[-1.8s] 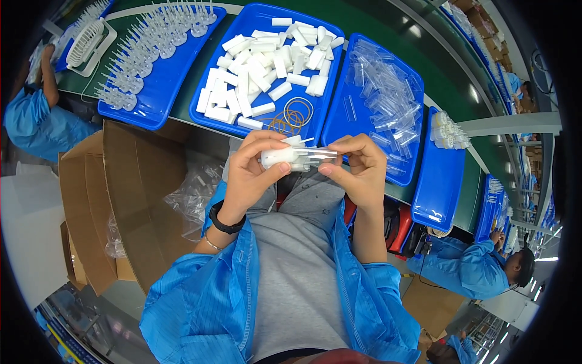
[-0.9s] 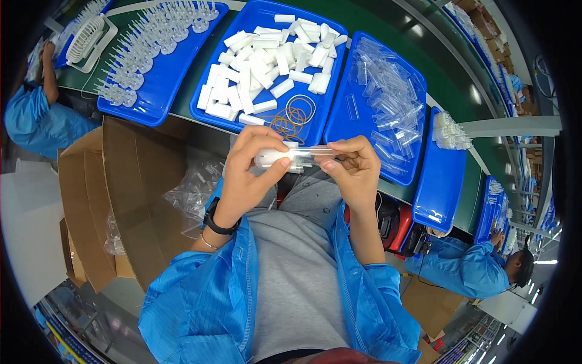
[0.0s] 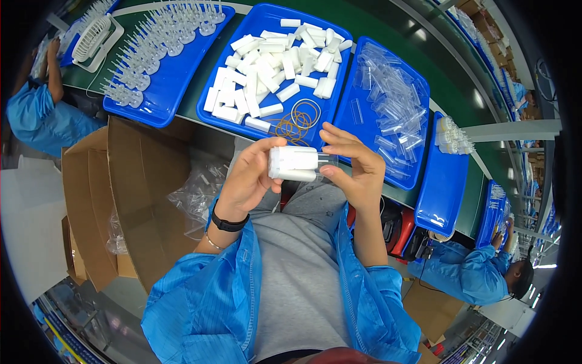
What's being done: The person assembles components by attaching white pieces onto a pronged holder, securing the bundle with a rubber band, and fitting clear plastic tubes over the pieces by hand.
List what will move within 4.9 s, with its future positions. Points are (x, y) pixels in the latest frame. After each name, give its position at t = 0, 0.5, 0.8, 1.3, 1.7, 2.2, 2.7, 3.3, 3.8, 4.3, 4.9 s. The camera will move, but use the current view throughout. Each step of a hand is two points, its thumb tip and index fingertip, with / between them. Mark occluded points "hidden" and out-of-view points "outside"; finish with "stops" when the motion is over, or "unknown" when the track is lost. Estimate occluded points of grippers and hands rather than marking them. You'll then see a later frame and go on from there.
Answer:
clear plastic tube: (316, 161) (293, 167) hidden hidden hidden hidden hidden hidden hidden hidden hidden
clear plastic tube: (356, 112) (356, 112) (356, 112) (362, 129) (329, 148) (324, 154) (326, 159) (327, 157) (323, 163) stops
left hand: (263, 151)/(281, 141) (266, 155)/(284, 152) (280, 167)/(282, 150) (283, 163)/(288, 136) (287, 166)/(294, 144) (299, 171)/(301, 152) (299, 169)/(303, 154) (303, 174)/(306, 156) (299, 168)/(300, 151) stops
right hand: (318, 172)/(324, 149) (331, 184)/(314, 156) (358, 123)/(365, 105) (357, 138)/(370, 105) (332, 159)/(339, 137) (325, 166)/(331, 141) (336, 167)/(340, 150) (335, 165)/(342, 148) (333, 175)/(338, 164) (328, 177)/(333, 163) (328, 174)/(339, 162)

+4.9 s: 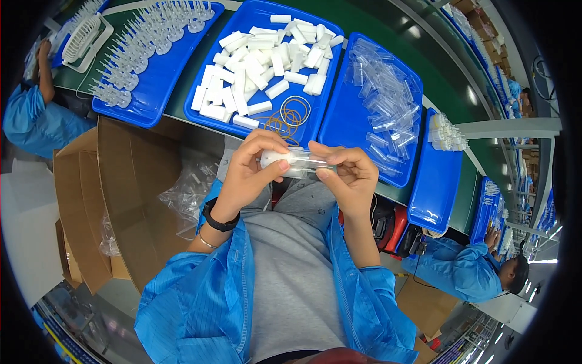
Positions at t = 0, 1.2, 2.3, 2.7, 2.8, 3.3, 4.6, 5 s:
clear plastic tube: (312, 161) (298, 162) (291, 160) (270, 164) hidden hidden hidden hidden
clear plastic tube: hidden hidden hidden hidden hidden (374, 137) (315, 157) (306, 159)
left hand: (288, 164)/(288, 151) (249, 153)/(273, 142) (263, 157)/(279, 147) (249, 151)/(264, 144) (245, 152)/(261, 142) (246, 155)/(274, 134) (284, 173)/(289, 149) (284, 169)/(288, 150)
right hand: (317, 173)/(328, 160) (311, 172)/(307, 148) (297, 177)/(294, 151) (320, 168)/(330, 128) (355, 147)/(363, 121) (373, 144)/(381, 127) (309, 170)/(315, 144) (305, 171)/(309, 142)

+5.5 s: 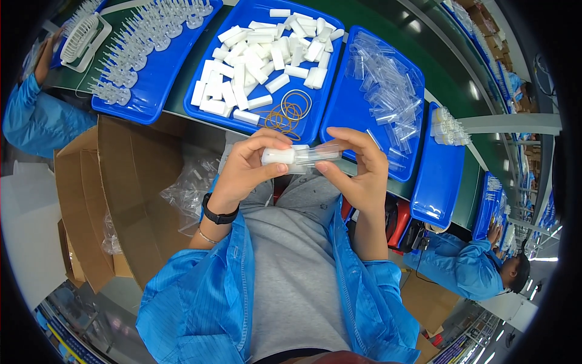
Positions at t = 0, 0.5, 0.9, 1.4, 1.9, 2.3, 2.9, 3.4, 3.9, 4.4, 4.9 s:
pronged holder filled with white pieces: (283, 159) (283, 160) (281, 159) (276, 159) (284, 155) (286, 167) (296, 163) (293, 156) (289, 157) (290, 161) (287, 163)
clear plastic tube: (317, 153) (317, 158) (314, 156) (312, 156) (312, 147) (292, 160) (299, 160) hidden hidden hidden hidden
clear plastic tube: (374, 139) (374, 139) (374, 139) (374, 139) (374, 139) (374, 139) (374, 139) (384, 141) (340, 161) (316, 155) (311, 162)
left hand: (286, 170)/(289, 149) (286, 170)/(288, 150) (285, 170)/(286, 149) (288, 160)/(285, 149) (259, 145)/(277, 130) (260, 162)/(284, 151) (286, 156)/(298, 143) (278, 160)/(290, 128) (279, 161)/(286, 135) (291, 170)/(296, 148) (288, 171)/(291, 150)
right hand: (319, 163)/(328, 140) (321, 172)/(323, 147) (315, 168)/(324, 145) (313, 170)/(324, 149) (315, 159)/(318, 139) (303, 165)/(297, 147) (312, 171)/(311, 149) (374, 138)/(381, 127) (337, 169)/(337, 144) (313, 166)/(321, 138) (316, 176)/(320, 150)

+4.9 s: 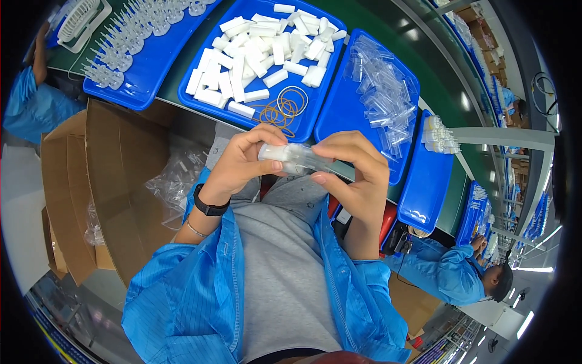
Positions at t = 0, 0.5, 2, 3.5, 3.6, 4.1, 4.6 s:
pronged holder filled with white pieces: (281, 158) (279, 157) (275, 146) (251, 146) (249, 146) (245, 145) (249, 147)
clear plastic tube: (310, 158) (314, 158) (314, 146) hidden hidden hidden hidden
tan rubber band: hidden hidden hidden (293, 102) (293, 102) (290, 100) (321, 102)
left hand: (281, 167)/(286, 146) (285, 165)/(287, 145) (275, 149)/(276, 125) (277, 157)/(270, 148) (273, 155)/(269, 145) (270, 153)/(265, 143) unknown
right hand: (312, 173)/(319, 147) (316, 170)/(322, 150) (318, 159)/(324, 139) (301, 106)/(303, 101) (301, 106)/(303, 101) (303, 102)/(306, 100) (329, 96)/(324, 85)

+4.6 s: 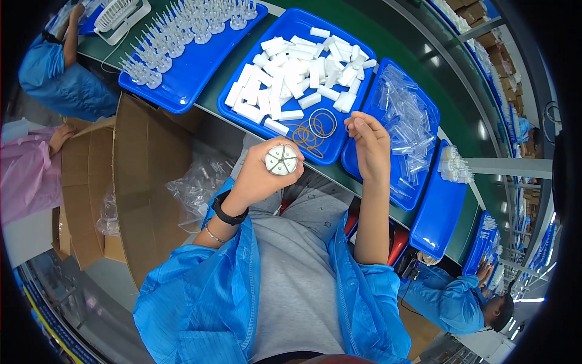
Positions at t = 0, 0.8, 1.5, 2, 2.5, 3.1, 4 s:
pronged holder filled with white pieces: (281, 162) (288, 164) (260, 148) (284, 176) (293, 180) (305, 179) (266, 155)
tan rubber band: (349, 126) hidden hidden hidden hidden (298, 182) (266, 162)
right hand: (357, 121)/(353, 111) (286, 184)/(284, 151) (304, 181)/(313, 188) (316, 158)/(314, 129) (292, 198)/(289, 166) (289, 198)/(323, 144) (268, 190)/(275, 121)

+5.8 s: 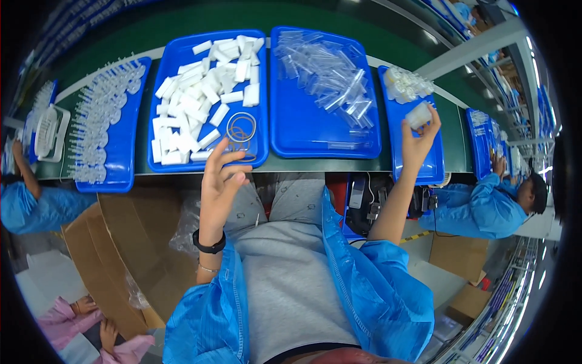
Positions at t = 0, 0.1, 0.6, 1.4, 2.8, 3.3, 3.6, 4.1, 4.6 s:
pronged holder filled with white pieces: (418, 116) (434, 115) (417, 98) hidden hidden hidden hidden hidden hidden
tan rubber band: (418, 116) (434, 115) hidden hidden hidden hidden hidden hidden hidden
pronged holder with round base: hidden hidden hidden (115, 107) (195, 177) (205, 188) (205, 189) (218, 193) (198, 182)
white wedge piece: (232, 96) (232, 96) (232, 96) (232, 96) (264, 143) (262, 165) (263, 167) (233, 194) (209, 177)
left hand: (246, 172)/(228, 139) (246, 175)/(230, 142) (237, 171)/(229, 142) (127, 108)/(112, 115) (184, 197)/(184, 159) (205, 207)/(189, 167) (205, 210)/(189, 169) (225, 210)/(208, 174) (193, 199)/(186, 171)
right hand: (400, 119)/(425, 106) (424, 113)/(441, 108) (412, 107)/(432, 92) (289, 94)/(282, 63) (264, 153)/(273, 133) (269, 176)/(270, 160) (270, 173)/(266, 164) (249, 204)/(235, 191) (233, 121)/(220, 111)

